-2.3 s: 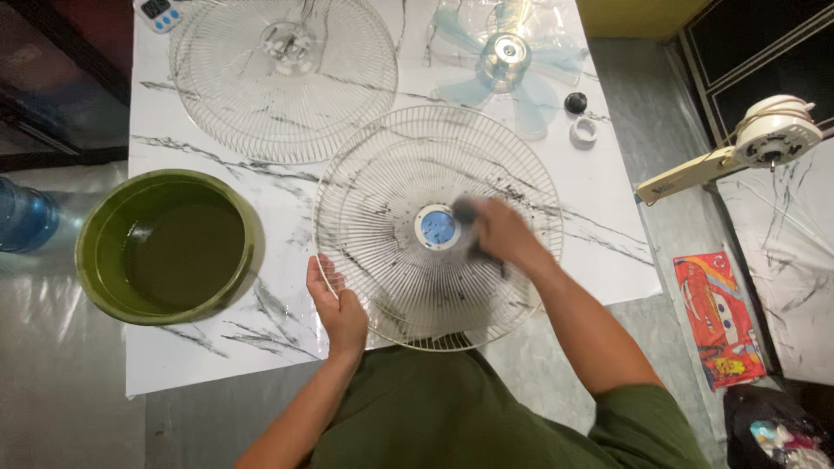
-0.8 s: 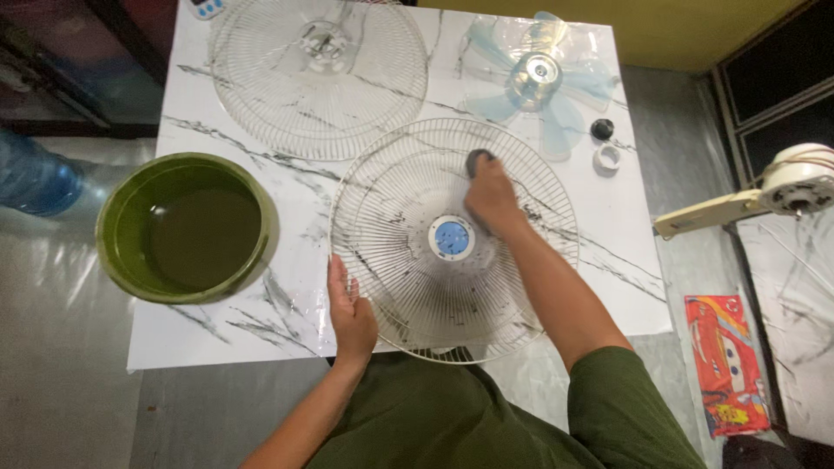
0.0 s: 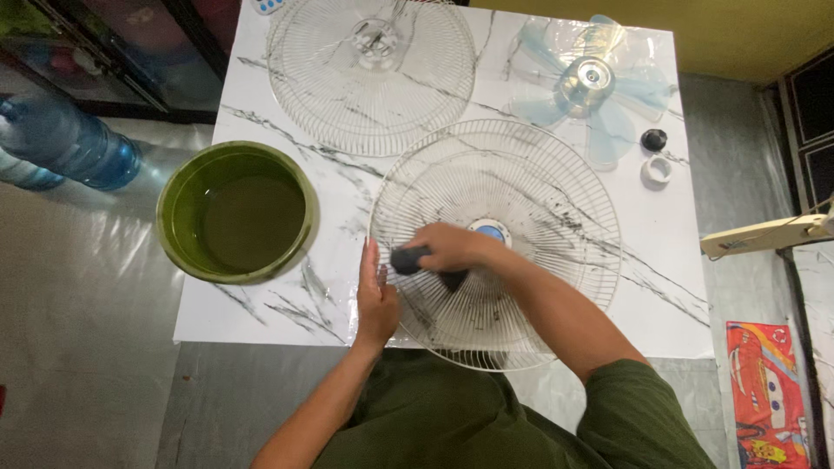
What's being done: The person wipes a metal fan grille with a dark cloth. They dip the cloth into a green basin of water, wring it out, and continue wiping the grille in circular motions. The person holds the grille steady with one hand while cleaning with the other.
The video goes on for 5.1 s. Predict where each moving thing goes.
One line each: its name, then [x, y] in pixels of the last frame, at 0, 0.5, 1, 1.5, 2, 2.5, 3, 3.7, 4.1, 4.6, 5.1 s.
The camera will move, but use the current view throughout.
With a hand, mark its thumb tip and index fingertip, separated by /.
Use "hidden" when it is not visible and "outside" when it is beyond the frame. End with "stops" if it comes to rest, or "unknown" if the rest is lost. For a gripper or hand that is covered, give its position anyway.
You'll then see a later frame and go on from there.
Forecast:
white wire fan grille with blue hub: [490, 238] [486, 240] [480, 237] [473, 231] [474, 235] [473, 239] [476, 243] stops
dark cloth: [422, 263] [410, 285] [433, 253] [449, 241] [453, 236] [456, 233] [454, 224] [427, 220] [418, 190] [485, 208] [490, 213]
left hand: [384, 284]/[371, 240] [382, 279]/[367, 234] [373, 258]/[369, 231] [369, 258]/[372, 234] [369, 259]/[372, 238] [368, 263]/[368, 241] [370, 264]/[374, 248] [369, 264]/[375, 253] [374, 265]/[380, 259] [374, 262]/[376, 254] [372, 261]/[372, 253]
right hand: [424, 250]/[404, 237] [426, 296]/[407, 283] [437, 265]/[417, 251] [455, 253]/[436, 241] [452, 248]/[438, 227] [455, 249]/[443, 227] [455, 243]/[443, 223] [434, 237]/[419, 216] [427, 212]/[412, 187] [479, 225]/[476, 215] [482, 225]/[479, 214]

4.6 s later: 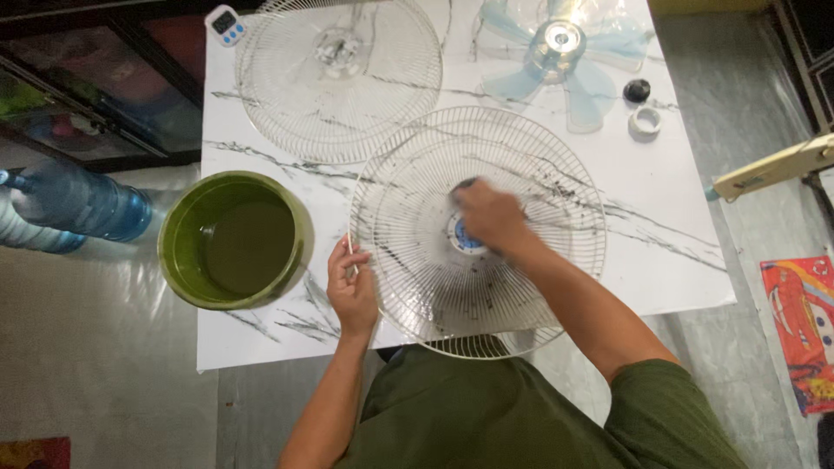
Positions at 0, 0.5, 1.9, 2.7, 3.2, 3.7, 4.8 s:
dark cloth: [469, 194] [473, 198] [525, 215] [539, 201] [539, 204] [522, 215] [505, 226]
left hand: [366, 266]/[366, 257] [364, 265]/[363, 257] [360, 259]/[339, 232] [355, 244]/[352, 223] [353, 249]/[349, 228] [354, 253]/[350, 233] [357, 220]/[354, 206]
right hand: [465, 212]/[461, 202] [467, 211]/[464, 200] [525, 222]/[526, 203] [533, 208]/[533, 189] [532, 215]/[535, 197] [524, 220]/[532, 199] [511, 224]/[509, 205]

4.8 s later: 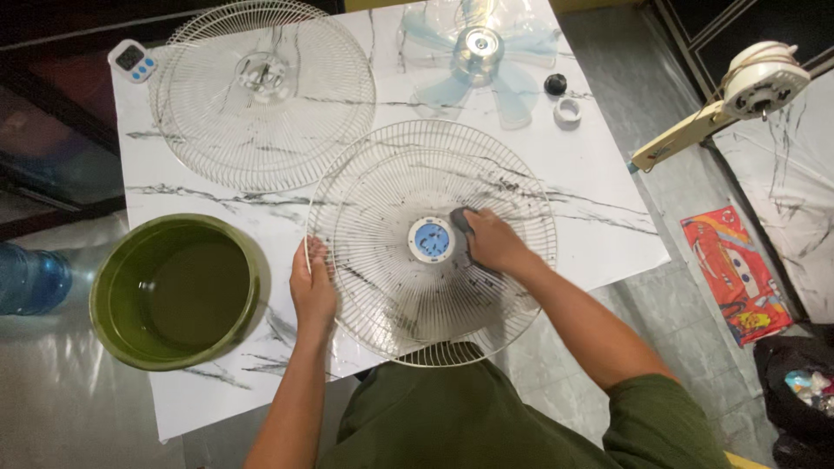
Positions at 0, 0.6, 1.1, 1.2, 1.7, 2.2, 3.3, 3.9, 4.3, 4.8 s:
dark cloth: [467, 231] [461, 229] [467, 197] [482, 167] [488, 178] [491, 185] [474, 216] [454, 225] [456, 208] [451, 212]
left hand: [321, 251]/[315, 237] [322, 268]/[313, 247] [325, 271]/[317, 250] [325, 271]/[318, 251] [326, 272]/[318, 253] [329, 276]/[320, 257] [326, 260]/[310, 240] [329, 288]/[314, 264] [329, 284]/[321, 267] [346, 293]/[324, 275]
right hand: [472, 229]/[467, 210] [461, 216]/[453, 196] [472, 203]/[459, 182] [483, 188]/[475, 168] [491, 200]/[486, 174] [494, 197]/[490, 174] [478, 217]/[475, 202] [461, 229]/[453, 207] [465, 211]/[454, 199] [462, 215]/[449, 207]

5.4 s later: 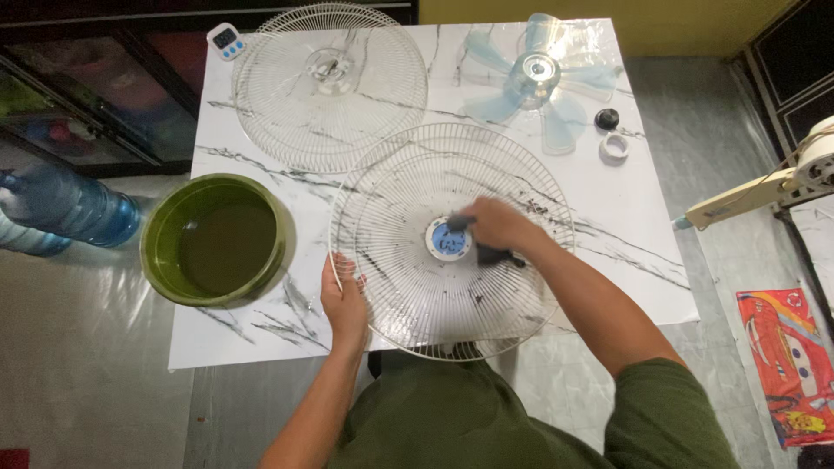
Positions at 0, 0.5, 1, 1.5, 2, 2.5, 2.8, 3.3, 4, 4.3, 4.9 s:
dark cloth: [481, 238] [473, 217] [469, 215] [489, 227] [505, 231] [520, 204] [458, 253] [485, 248] [524, 216] [489, 234] [480, 247]
left hand: [347, 270]/[338, 250] [345, 271]/[336, 250] [349, 272]/[335, 252] [349, 263]/[337, 248] [348, 266]/[336, 250] [347, 267]/[335, 248] [347, 271]/[335, 250] [350, 279]/[335, 256] [360, 294]/[337, 265] [366, 298]/[339, 271] [344, 257]/[333, 241]
right hand: [474, 223]/[459, 213] [474, 209]/[457, 199] [471, 208]/[458, 198] [486, 215]/[473, 203] [498, 220]/[495, 209] [510, 216]/[507, 194] [472, 253]/[463, 235] [489, 243]/[490, 224] [527, 221]/[525, 203] [492, 226]/[486, 206] [492, 240]/[484, 219]

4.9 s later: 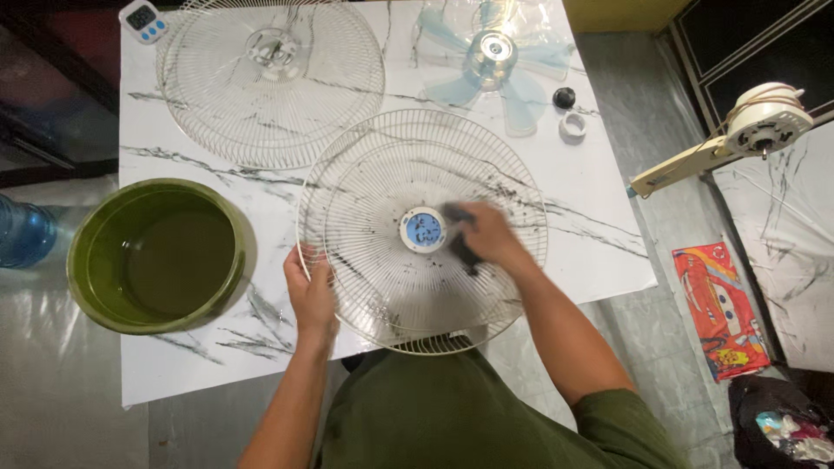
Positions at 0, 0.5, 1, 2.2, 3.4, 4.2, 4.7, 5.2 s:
dark cloth: [460, 233] [456, 236] [469, 234] [455, 222] [493, 220] [464, 231] [469, 220] [476, 189]
left hand: [321, 257]/[306, 241] [316, 257]/[307, 239] [328, 270]/[311, 256] [307, 263]/[295, 235] [335, 296]/[315, 269] [346, 304]/[319, 279] [328, 291]/[297, 281] [311, 252]/[301, 227]
right hand: [472, 224]/[463, 204] [466, 228]/[459, 209] [478, 231]/[471, 212] [468, 226]/[466, 210] [491, 225]/[490, 210] [471, 218]/[460, 199] [468, 215]/[459, 195] [476, 192]/[465, 176]

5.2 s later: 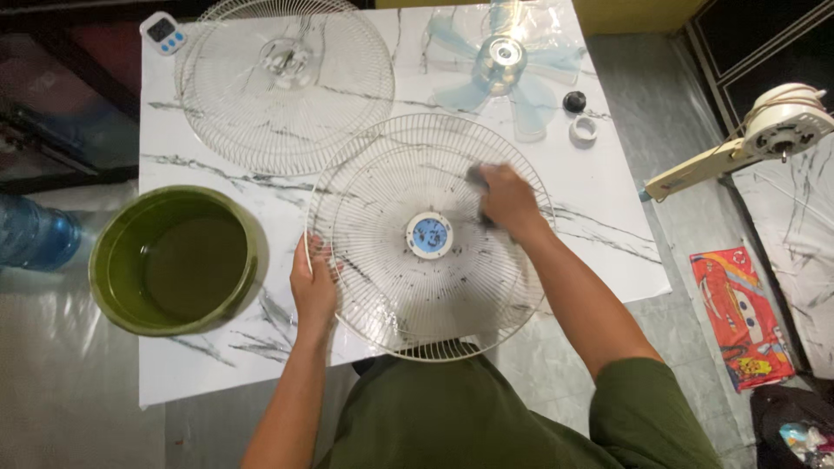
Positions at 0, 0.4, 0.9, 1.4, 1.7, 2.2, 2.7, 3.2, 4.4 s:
dark cloth: [482, 190] [472, 219] [491, 206] [491, 204] [460, 281] [513, 255] [430, 294] [438, 274] [465, 225]
left hand: [319, 256]/[310, 231] [320, 256]/[311, 231] [319, 262]/[306, 238] [320, 267]/[306, 246] [324, 268]/[308, 245] [322, 258]/[307, 241] [323, 263]/[305, 245] [319, 266]/[305, 252] [326, 274]/[309, 261]
right hand: [482, 194]/[471, 178] [467, 209]/[455, 193] [491, 212]/[479, 195] [490, 218]/[485, 194] [458, 265]/[444, 247] [515, 255]/[512, 253] [428, 298]/[416, 281] [454, 259]/[448, 234] [476, 231]/[470, 216]

